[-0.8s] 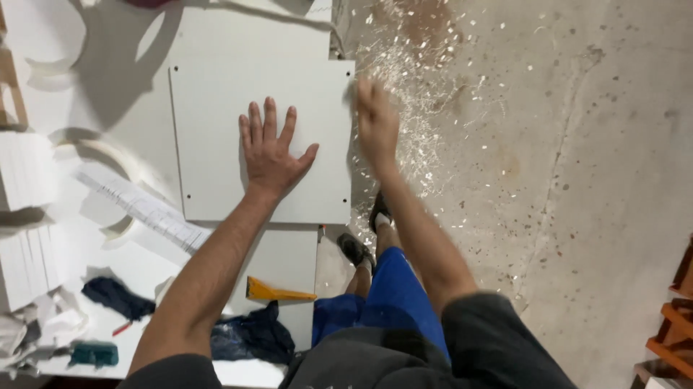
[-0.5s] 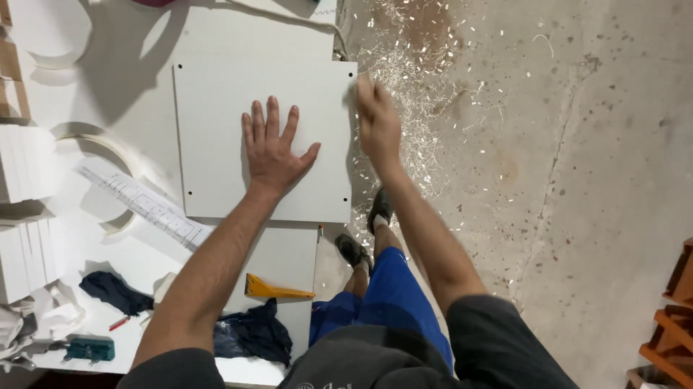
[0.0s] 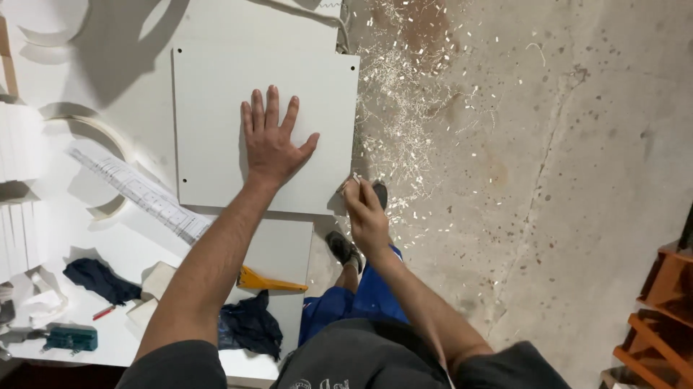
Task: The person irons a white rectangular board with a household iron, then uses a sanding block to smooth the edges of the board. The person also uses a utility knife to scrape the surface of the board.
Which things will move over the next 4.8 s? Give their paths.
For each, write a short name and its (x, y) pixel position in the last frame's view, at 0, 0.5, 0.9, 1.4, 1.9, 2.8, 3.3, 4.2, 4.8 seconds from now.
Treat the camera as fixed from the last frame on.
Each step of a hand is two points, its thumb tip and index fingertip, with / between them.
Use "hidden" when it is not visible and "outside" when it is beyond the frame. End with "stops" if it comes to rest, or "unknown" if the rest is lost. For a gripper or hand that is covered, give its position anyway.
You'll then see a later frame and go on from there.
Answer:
small brown sanding block: (352, 188) (352, 157) (357, 46) (346, 46) (344, 31) (339, 127) (301, 261) (285, 258) (285, 258)
left hand: (316, 132)/(297, 98) (313, 129)/(295, 96) (314, 132)/(297, 98) (314, 131)/(297, 99) (312, 131)/(296, 101) (308, 128)/(293, 98) (305, 124)/(292, 95) (298, 125)/(291, 102) (299, 125)/(291, 100)
right hand: (352, 192)/(349, 172) (351, 182)/(347, 168) (362, 68)/(355, 59) (341, 69)/(342, 50) (342, 54)/(340, 38) (338, 140)/(341, 122) (300, 267)/(298, 260) (333, 32)/(377, 21) (337, 212)/(337, 204)

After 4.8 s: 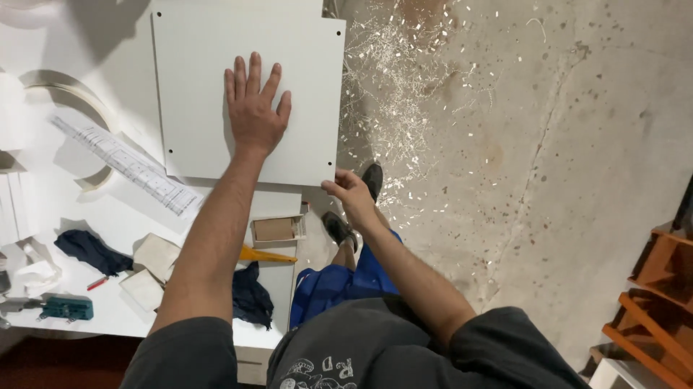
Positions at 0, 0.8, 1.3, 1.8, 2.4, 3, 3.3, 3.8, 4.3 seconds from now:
small brown sanding block: (276, 229) (276, 229) (276, 229) (276, 229) (276, 229) (276, 229) (267, 230) (334, 158) (323, 183)
right hand: (327, 181)/(328, 174) (333, 99)/(337, 99) (338, 23)/(344, 25) (346, 49)/(341, 62) (333, 174)/(330, 179) (334, 188)/(330, 190) (274, 234)/(273, 228) (335, 176)/(335, 166) (330, 190)/(329, 184)

